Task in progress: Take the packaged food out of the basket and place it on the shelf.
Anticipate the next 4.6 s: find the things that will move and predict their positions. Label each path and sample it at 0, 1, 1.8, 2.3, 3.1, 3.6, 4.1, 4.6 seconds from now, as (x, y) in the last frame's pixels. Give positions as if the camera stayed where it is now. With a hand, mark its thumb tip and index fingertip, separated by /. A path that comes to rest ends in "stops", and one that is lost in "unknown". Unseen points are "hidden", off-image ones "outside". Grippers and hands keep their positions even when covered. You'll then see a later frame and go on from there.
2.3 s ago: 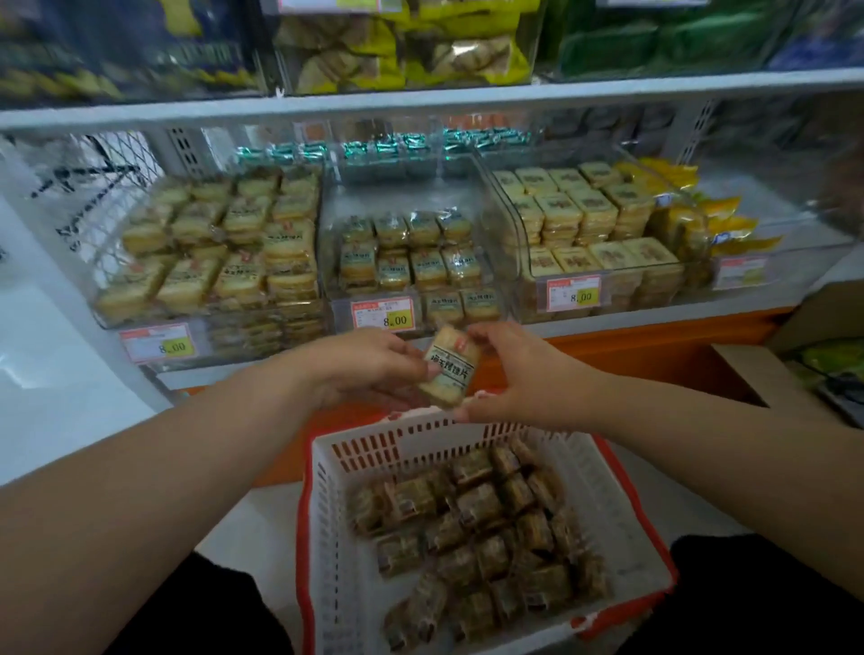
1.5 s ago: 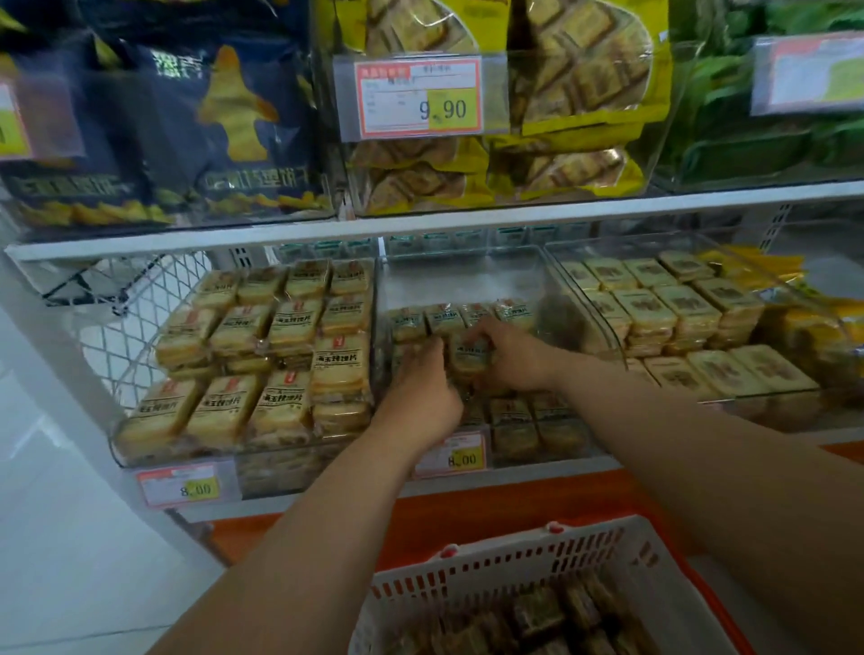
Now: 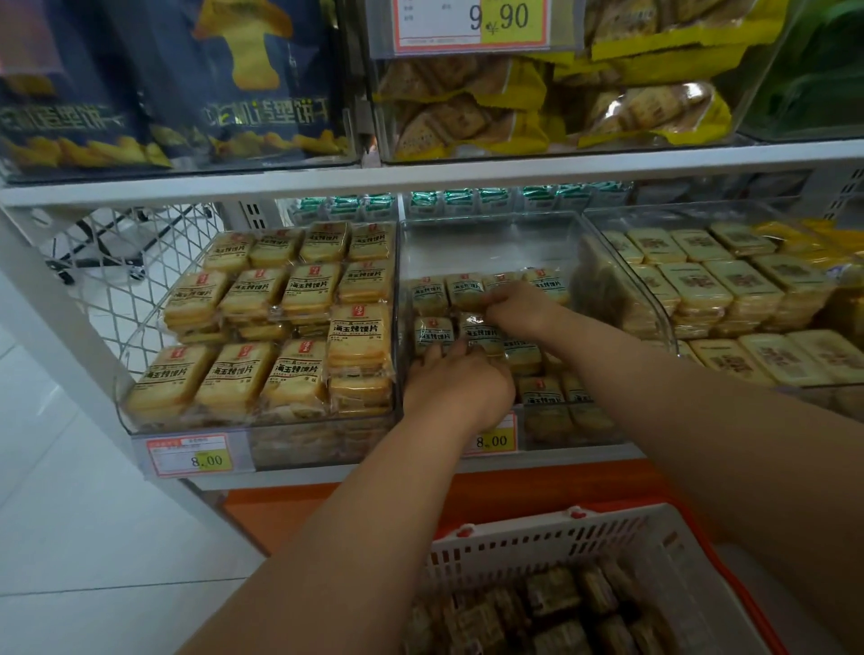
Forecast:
wrapped cracker pack with yellow label: hidden hidden hidden (591, 615) (545, 482) (324, 448) (274, 331) (295, 352)
left hand: (487, 365)/(475, 348) (495, 359)/(488, 339) (491, 634)/(453, 618) outside/(568, 626) (565, 579)/(494, 442) (303, 415)/(302, 408) (240, 322)/(258, 317) (272, 362)/(286, 330)
right hand: (498, 313)/(478, 307) (595, 362)/(564, 344) outside/(598, 648) (635, 596)/(619, 613) (575, 490)/(571, 477) (341, 579)/(318, 452) (265, 372)/(268, 308) (295, 399)/(299, 314)

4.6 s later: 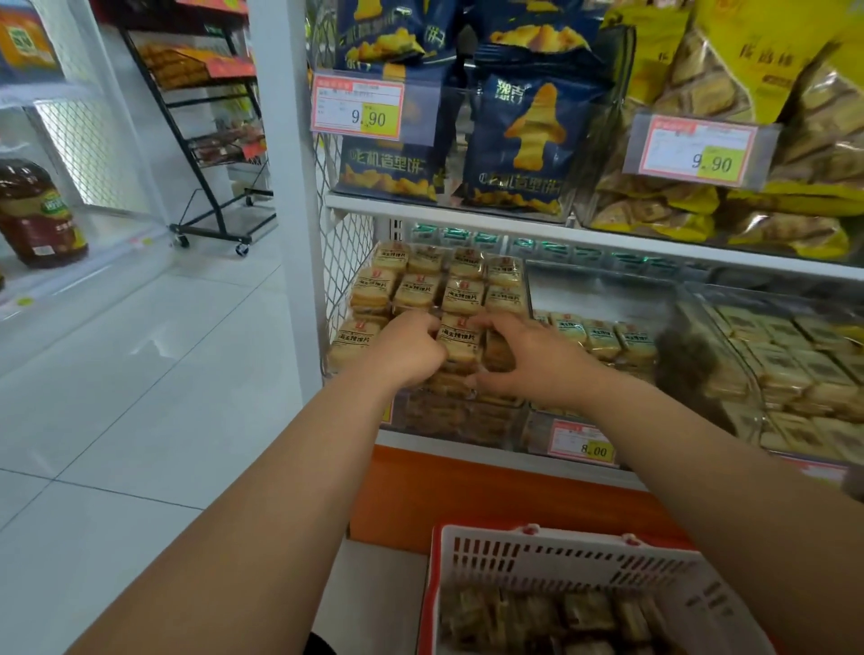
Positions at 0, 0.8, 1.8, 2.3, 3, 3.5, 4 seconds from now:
wrapped cracker pack with green label: hidden hidden (617, 646) (669, 578) (687, 371) (619, 375) (616, 371)
left hand: (441, 346)/(445, 325) (635, 587)/(633, 573) (620, 638)/(626, 646) (695, 556)/(700, 574) (638, 334)/(641, 338) (567, 390)/(570, 351) (558, 384)/(564, 354)
right hand: (463, 376)/(467, 315) outside/(657, 636) (707, 632)/(699, 634) (698, 573)/(699, 546) (688, 411)/(693, 367) (613, 380)/(627, 366) (606, 385)/(626, 364)

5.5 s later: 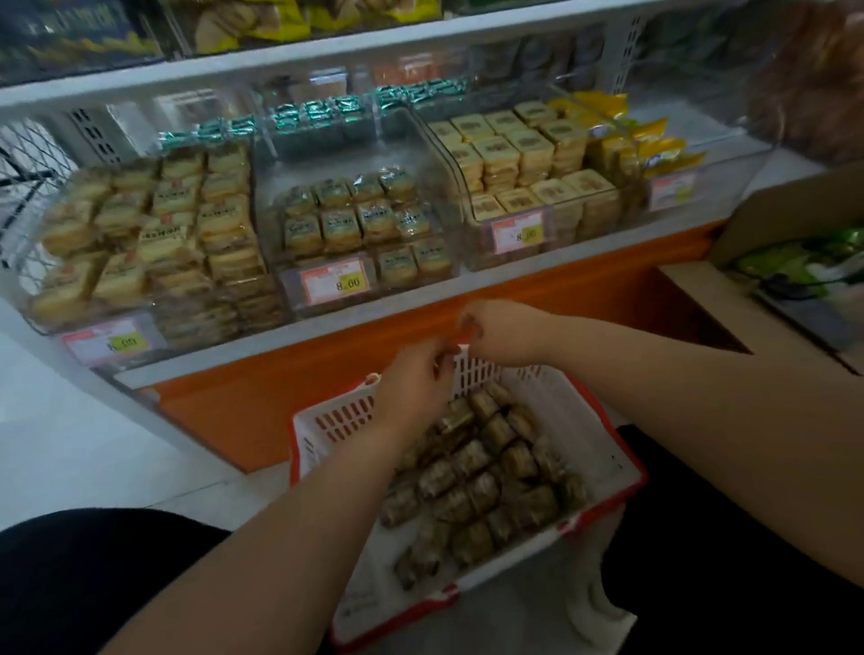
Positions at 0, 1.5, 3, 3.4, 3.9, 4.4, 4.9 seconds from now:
wrapped cracker pack with green label: hidden hidden (405, 267) (379, 214) (382, 208) (403, 160) (412, 209)
left hand: (449, 349)/(461, 345) (518, 444)/(509, 412) (394, 292)/(389, 242) (370, 209)/(367, 205) (396, 207)/(371, 190) (432, 185)/(401, 155) (419, 233)/(413, 183)
right hand: (461, 342)/(461, 341) (530, 408)/(525, 410) (422, 255)/(413, 265) (391, 213)/(398, 226) (416, 215)/(415, 195) (450, 165)/(452, 134) (461, 177)/(451, 169)

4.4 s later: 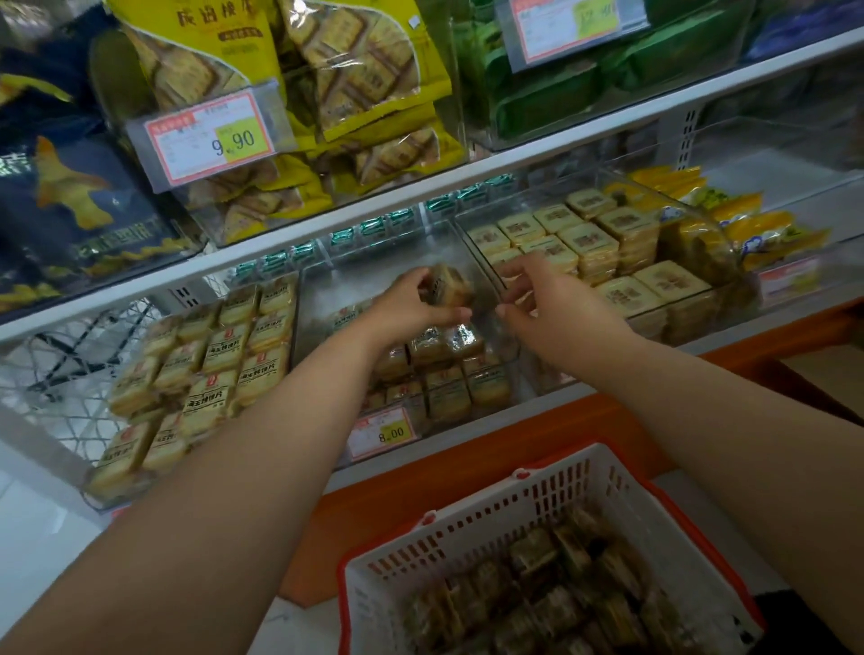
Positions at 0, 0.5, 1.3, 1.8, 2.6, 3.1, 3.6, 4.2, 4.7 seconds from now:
wrapped cracker pack with green label: (447, 288) (463, 326) stops
left hand: (479, 316)/(445, 278) (471, 352)/(462, 296) (439, 345)/(440, 349) (416, 361)/(406, 380) (415, 367)/(403, 375) (415, 364)/(399, 396) (517, 509)/(525, 507) (529, 551)/(545, 545) (549, 547)/(534, 493)
right hand: (497, 303)/(496, 267) (512, 310)/(499, 298) (489, 338)/(472, 337) (445, 367)/(453, 367) (397, 378)/(410, 366) (452, 358)/(453, 354) (591, 517)/(590, 512) (589, 575)/(590, 542) (554, 488)/(535, 491)

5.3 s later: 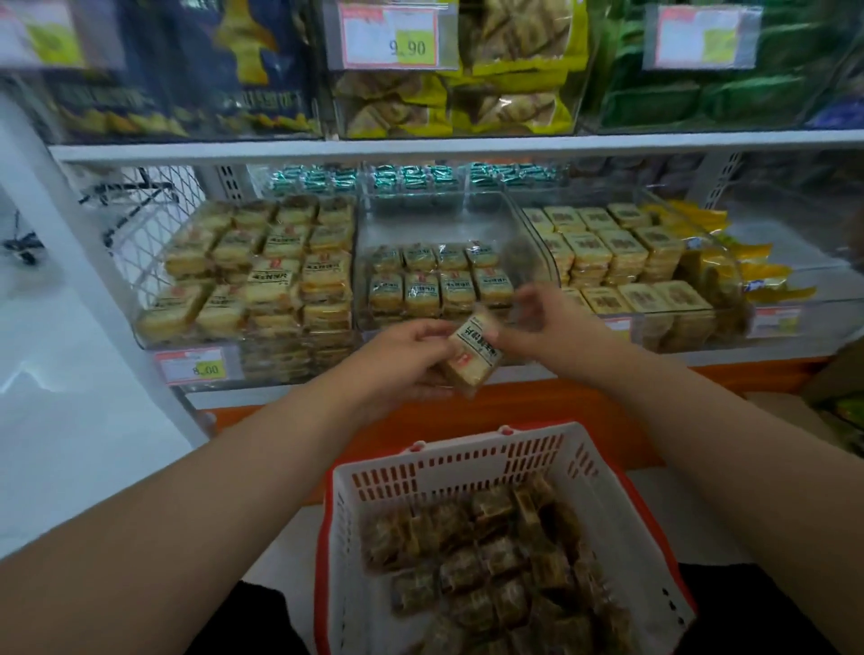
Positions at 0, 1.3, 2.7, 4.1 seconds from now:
wrapped cracker pack with green label: (473, 350) (391, 324) stops
left hand: (464, 349)/(463, 330) (364, 317)/(372, 280) (492, 508)/(488, 508) (425, 377)/(439, 319)
right hand: (481, 334)/(500, 298) (415, 329)/(420, 327) (540, 530)/(538, 480) (474, 402)/(469, 331)

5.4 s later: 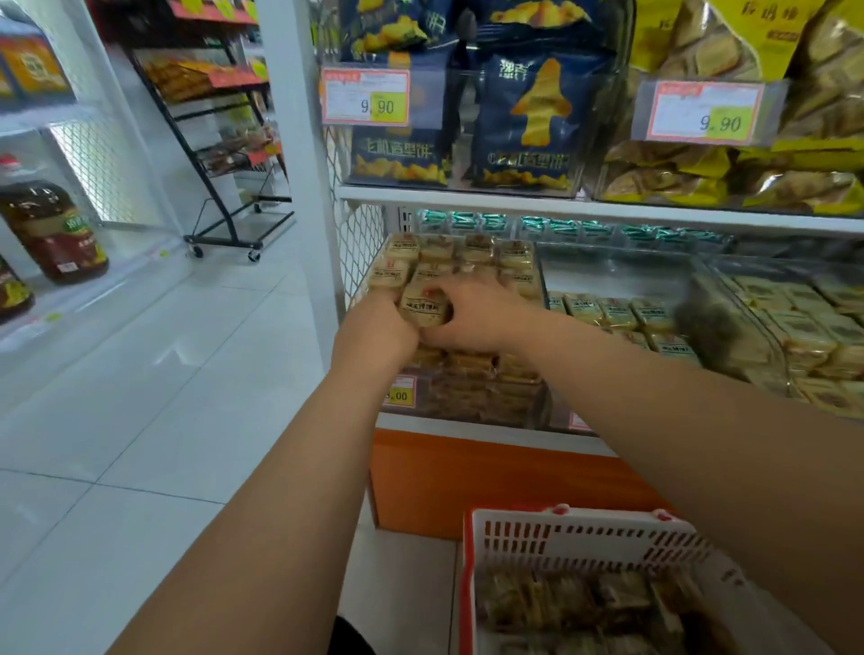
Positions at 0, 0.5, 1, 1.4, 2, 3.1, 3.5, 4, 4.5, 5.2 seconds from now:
wrapped cracker pack with yellow label: (425, 300) (427, 319) stops
wrapped cracker pack with green label: hidden hidden hidden hidden hidden (721, 510) (681, 337) (613, 385) (612, 380) hidden
left hand: (405, 314)/(413, 298) (407, 321)/(412, 311) (534, 335)/(540, 316) (623, 546)/(627, 533) (625, 609)/(631, 562) (726, 514)/(709, 482) (637, 323)/(639, 309) (640, 420)/(604, 379) (628, 430)/(610, 377) (648, 361)/(602, 366)
right hand: (411, 332)/(418, 281) (436, 348)/(460, 283) (591, 446)/(583, 395) (687, 583)/(673, 545) (721, 611)/(709, 593) (723, 490)/(739, 496) (692, 325)/(715, 323) (611, 379)/(632, 383) (629, 396)/(626, 393) (682, 380)/(654, 376)

